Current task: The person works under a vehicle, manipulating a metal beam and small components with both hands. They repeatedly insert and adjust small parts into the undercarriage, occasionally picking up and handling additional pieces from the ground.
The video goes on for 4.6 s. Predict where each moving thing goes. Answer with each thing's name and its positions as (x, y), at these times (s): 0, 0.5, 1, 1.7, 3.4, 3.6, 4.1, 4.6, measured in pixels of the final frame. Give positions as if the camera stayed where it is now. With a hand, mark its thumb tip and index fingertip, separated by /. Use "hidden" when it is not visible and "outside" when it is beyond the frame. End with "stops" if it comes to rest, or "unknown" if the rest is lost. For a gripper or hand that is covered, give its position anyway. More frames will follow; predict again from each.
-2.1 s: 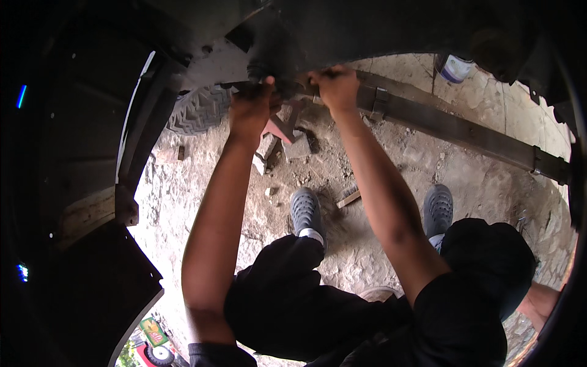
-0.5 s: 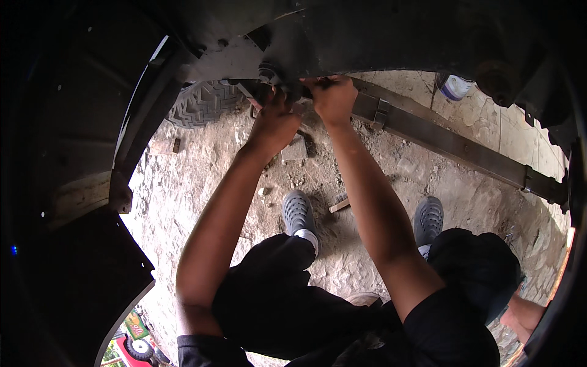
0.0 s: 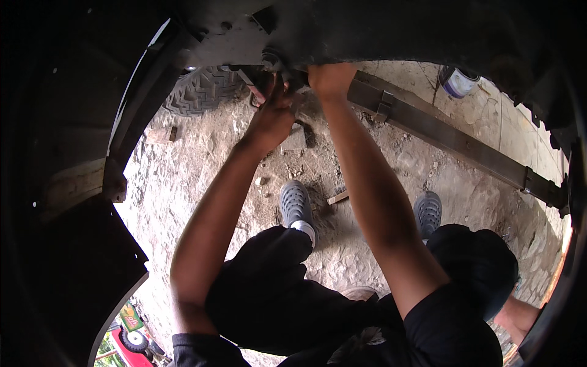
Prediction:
left hand: (292, 105)/(291, 80) (297, 107)/(297, 83) (292, 117)/(285, 80) (297, 116)/(296, 80) (306, 117)/(304, 84) (303, 115)/(300, 78) (298, 120)/(300, 85) (303, 116)/(306, 88)
right hand: (310, 58)/(317, 49) (308, 59)/(315, 51) (307, 60)/(317, 50) (307, 58)/(316, 52) (316, 65)/(324, 66) (309, 64)/(317, 65) (315, 68)/(317, 67) (317, 65)/(320, 63)

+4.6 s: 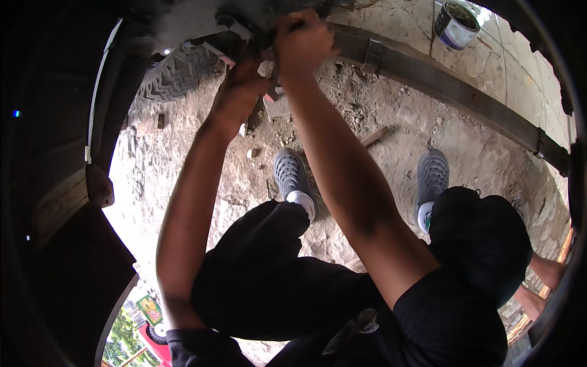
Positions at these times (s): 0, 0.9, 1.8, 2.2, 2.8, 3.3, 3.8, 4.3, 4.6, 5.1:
small piece of reddish-brown sandpaper: (292, 24) hidden hidden hidden (295, 23) (292, 65) (308, 113) (325, 119) (319, 122) (324, 120)
left hand: (275, 76)/(276, 45) (278, 83)/(269, 41) (280, 77)/(285, 52) (267, 88)/(263, 45) (281, 83)/(269, 43) (262, 77)/(254, 48) (298, 120)/(299, 104) (318, 133)/(324, 108) (307, 130)/(314, 110) (310, 124)/(313, 115)
right hand: (288, 19)/(292, 17) (288, 14)/(297, 18) (295, 6)/(304, 11) (290, 14)/(296, 14) (288, 17)/(298, 18) (280, 67)/(289, 71) (318, 108)/(306, 108) (344, 116)/(329, 116) (335, 120)/(327, 120) (342, 120)/(330, 117)

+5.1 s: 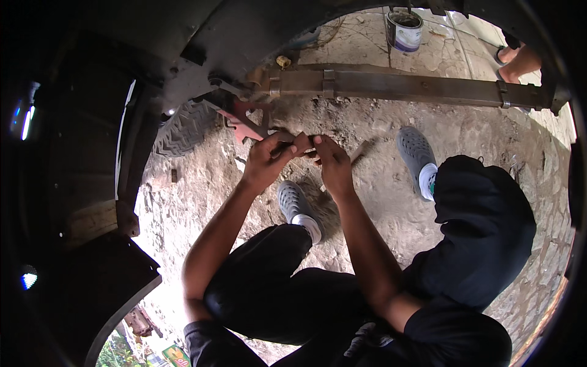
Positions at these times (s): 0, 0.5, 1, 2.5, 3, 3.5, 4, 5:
small piece of reddish-brown sandpaper: (303, 143) (291, 155) (304, 150) (301, 149) (296, 151) (303, 149) (302, 158) (307, 161)
left hand: (292, 149)/(293, 142) (283, 148)/(283, 144) (300, 162)/(298, 146) (289, 155)/(286, 143) (294, 160)/(289, 142) (299, 159)/(294, 144) (293, 159)/(289, 154) (300, 159)/(298, 148)
right hand: (315, 139)/(307, 141) (298, 156)/(298, 150) (314, 149)/(314, 144) (298, 163)/(296, 142) (304, 156)/(301, 144) (313, 157)/(314, 136) (312, 155)/(308, 142) (314, 152)/(311, 140)

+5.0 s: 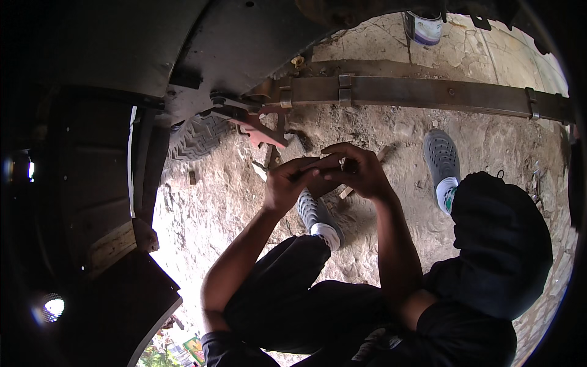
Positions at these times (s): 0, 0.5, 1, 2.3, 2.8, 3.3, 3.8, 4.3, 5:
small piece of reddish-brown sandpaper: (323, 176) (325, 178) (326, 179) (318, 168) (321, 166) (316, 165) (321, 118) (272, 90) (268, 88)
left hand: (316, 173)/(314, 160) (312, 172)/(313, 162) (314, 172)/(317, 163) (320, 177)/(319, 161) (317, 171)/(317, 164) (296, 162)/(310, 160) (282, 146)/(291, 143) (260, 145)/(263, 138) (257, 122)/(251, 108)
right hand: (331, 168)/(327, 154) (331, 170)/(327, 156) (333, 170)/(329, 160) (332, 171)/(326, 162) (333, 169)/(328, 162) (327, 181)/(320, 160) (321, 125)/(319, 115) (271, 96)/(264, 86) (265, 114)/(267, 87)

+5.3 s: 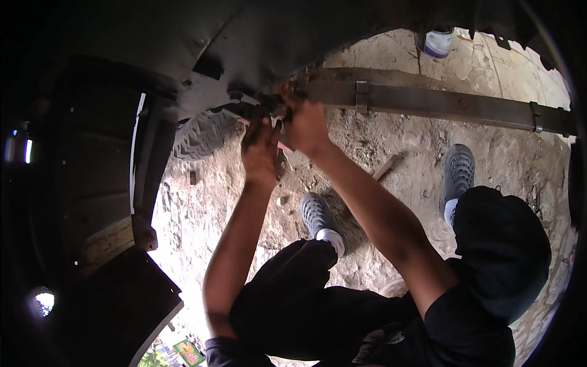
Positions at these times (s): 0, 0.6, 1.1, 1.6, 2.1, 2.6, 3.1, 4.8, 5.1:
small piece of reddish-brown sandpaper: (286, 90) (285, 89) (282, 90) (280, 91) (282, 88) (282, 89) (283, 91) (312, 143) (292, 137)
left hand: (261, 121)/(263, 108) (240, 123)/(257, 107) (252, 124)/(262, 105) (258, 124)/(262, 102) (260, 139)/(264, 102) (266, 138)/(266, 103) (271, 140)/(268, 102) (315, 153)/(317, 146) (296, 140)/(300, 139)
right hand: (285, 105)/(280, 95) (274, 107)/(277, 89) (285, 105)/(283, 82) (280, 112)/(278, 86) (277, 110)/(274, 90) (284, 108)/(281, 88) (290, 105)/(277, 89) (322, 155)/(316, 147) (361, 127)/(360, 120)

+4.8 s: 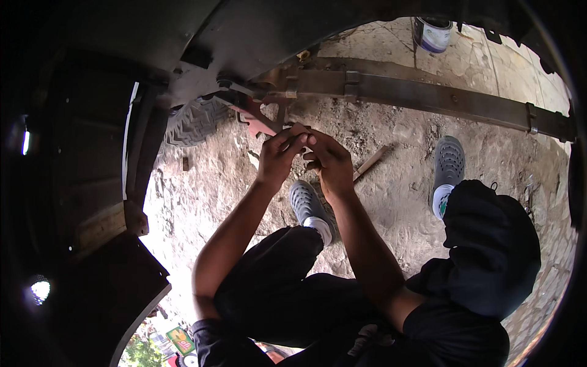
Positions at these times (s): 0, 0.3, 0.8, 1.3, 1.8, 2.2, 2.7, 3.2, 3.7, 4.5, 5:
small piece of reddish-brown sandpaper: (300, 130) (280, 124) (275, 121) hidden hidden hidden hidden (211, 208) (204, 195) (211, 192) (214, 190)
wooden-handled wire brush: (361, 170) (361, 170) (361, 170) (361, 170) (361, 170) (347, 184) (331, 193) (287, 92) (269, 85) (272, 78) (281, 83)
left hand: (302, 140)/(305, 133) (284, 127)/(288, 126) (284, 116)/(286, 120) (279, 86)/(276, 90) (349, 171)/(331, 169) (347, 190)/(339, 182) (283, 157)/(281, 161) (232, 208)/(218, 228) (225, 195)/(208, 212) (233, 193)/(211, 205) (235, 191)/(215, 204)
right hand: (309, 142)/(304, 134) (349, 116)/(348, 109) (332, 58)/(341, 58) (332, 58)/(337, 60) (333, 56)/(337, 59) (347, 151)/(344, 143) (335, 170)/(337, 156) (272, 100)/(290, 68) (260, 95)/(274, 63) (268, 86)/(273, 57) (267, 91)/(286, 59)

